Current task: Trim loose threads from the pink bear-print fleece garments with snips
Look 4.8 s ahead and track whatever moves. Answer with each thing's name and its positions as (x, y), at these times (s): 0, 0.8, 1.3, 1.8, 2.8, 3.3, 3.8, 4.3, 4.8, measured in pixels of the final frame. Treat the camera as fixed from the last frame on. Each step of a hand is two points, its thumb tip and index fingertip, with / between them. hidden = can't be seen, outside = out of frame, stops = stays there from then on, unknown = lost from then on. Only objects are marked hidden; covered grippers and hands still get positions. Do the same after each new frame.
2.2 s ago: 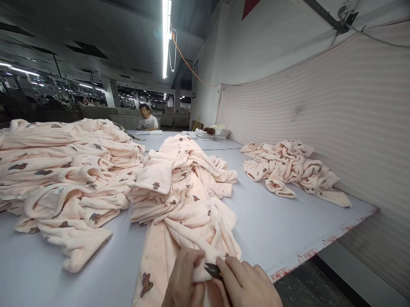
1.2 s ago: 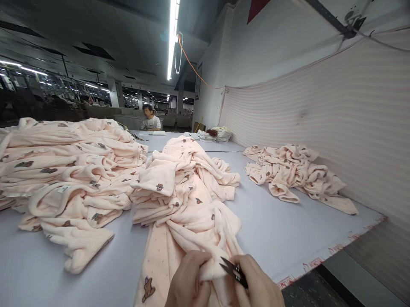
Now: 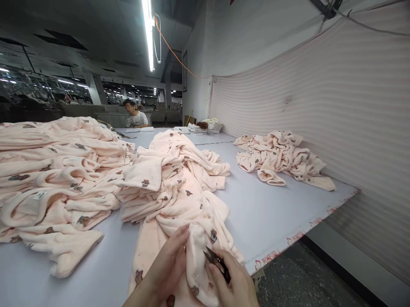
black thread snips: (218, 263) (219, 274) (226, 246) (214, 254) (212, 247) (202, 247) (207, 240) (206, 253) (210, 274)
left hand: (190, 230)/(197, 223) (200, 248)/(204, 245) (201, 240)/(203, 235) (183, 226)/(183, 228) (177, 261)/(185, 249) (180, 259)/(187, 251) (184, 236)/(190, 232) (182, 234)/(190, 229) (191, 217)/(195, 216)
right hand: (214, 267)/(210, 255) (216, 275)/(209, 264) (223, 246)/(220, 245) (205, 254)/(204, 259) (215, 254)/(205, 246) (207, 250)/(202, 248) (209, 243)/(203, 238) (202, 252)/(198, 246) (198, 273)/(196, 260)

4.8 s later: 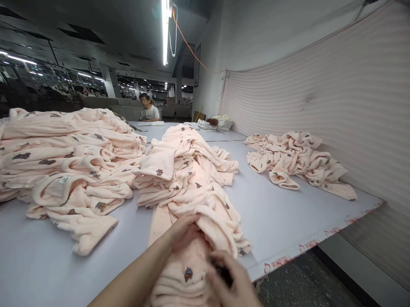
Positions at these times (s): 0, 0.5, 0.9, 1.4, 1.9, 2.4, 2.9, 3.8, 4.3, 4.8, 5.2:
black thread snips: (221, 272) (222, 275) (260, 229) (251, 218) (224, 206) (198, 257) (200, 232) (200, 240) (202, 236) (206, 236) (204, 239)
bundle of pink bear-print fleece garments: (192, 200) (192, 197) (193, 191) (190, 191) (187, 190) (186, 194) stops
left hand: (202, 214)/(206, 213) (174, 215)/(176, 206) (184, 181)/(188, 175) (211, 217)/(206, 211) (206, 212)/(205, 198) (204, 208)/(206, 195) (169, 259)/(165, 254) (175, 246)/(176, 230) (176, 229)/(185, 228) (177, 229)/(188, 227) (182, 229)/(194, 228)
right hand: (210, 270)/(207, 257) (210, 269)/(202, 264) (250, 225)/(247, 224) (239, 215)/(243, 224) (215, 204)/(217, 209) (185, 255)/(180, 250) (197, 232)/(195, 237) (193, 245)/(191, 238) (194, 239)/(193, 227) (201, 234)/(197, 230) (199, 239)/(196, 230)

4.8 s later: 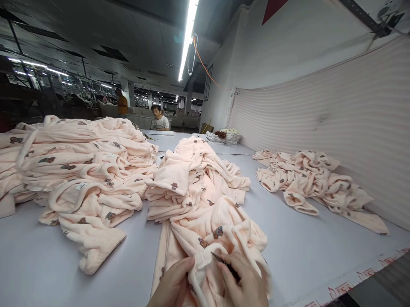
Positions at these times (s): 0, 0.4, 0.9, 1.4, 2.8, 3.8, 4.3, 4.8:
black thread snips: (227, 267) (224, 270) outside (223, 284) (223, 260) (228, 274) (226, 289) (223, 304)
left hand: (198, 256)/(210, 255) (203, 256)/(215, 257) (206, 242)/(214, 244) (201, 290)/(201, 292) (195, 267)/(204, 279) (209, 255)/(220, 255) (206, 259)/(209, 246) (206, 272)/(205, 251)
right hand: (221, 264)/(215, 258) (220, 271)/(215, 258) outside/(192, 296) (215, 283)/(213, 286) (225, 262)/(224, 266) (222, 279)/(217, 274) unknown

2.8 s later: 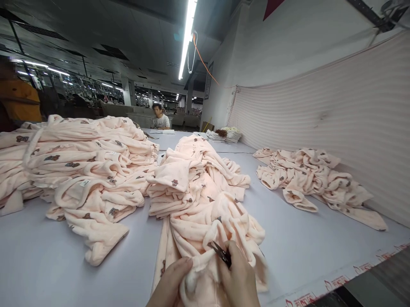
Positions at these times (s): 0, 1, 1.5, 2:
black thread snips: (221, 252) (226, 265) (224, 279) (221, 293)
left hand: (194, 259)/(203, 270) (208, 247)/(218, 247) (205, 252)/(208, 239) (205, 264)/(204, 245)
right hand: (224, 255)/(222, 258) (220, 270)/(215, 265) unknown

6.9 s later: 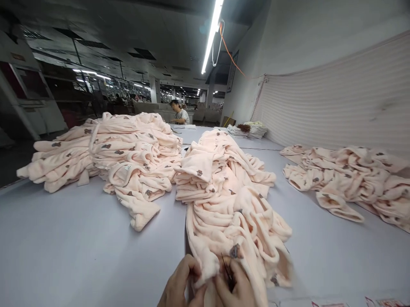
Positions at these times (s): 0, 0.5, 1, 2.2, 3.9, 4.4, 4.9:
black thread snips: hidden (228, 287) (230, 278) (234, 273) (214, 253) (240, 251) (248, 285)
bundle of pink bear-print fleece garments: (223, 203) (226, 205) (225, 204) (226, 202) (198, 184) (198, 199) (204, 204)
left hand: (201, 281)/(197, 282) (201, 284)/(204, 288) (207, 275)/(200, 281) (208, 247)/(222, 253) unknown

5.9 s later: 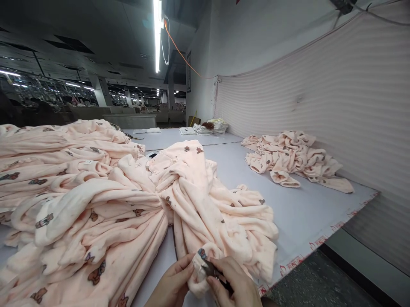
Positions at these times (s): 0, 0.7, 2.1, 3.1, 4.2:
black thread snips: (215, 273) (240, 273) (226, 262) (222, 269) (253, 272)
left hand: (199, 263)/(207, 255) (219, 268)/(219, 237) unknown
right hand: (212, 274)/(207, 262) (230, 264)/(231, 258) (217, 250)/(219, 269) (216, 266)/(212, 257) (245, 275)/(240, 263)

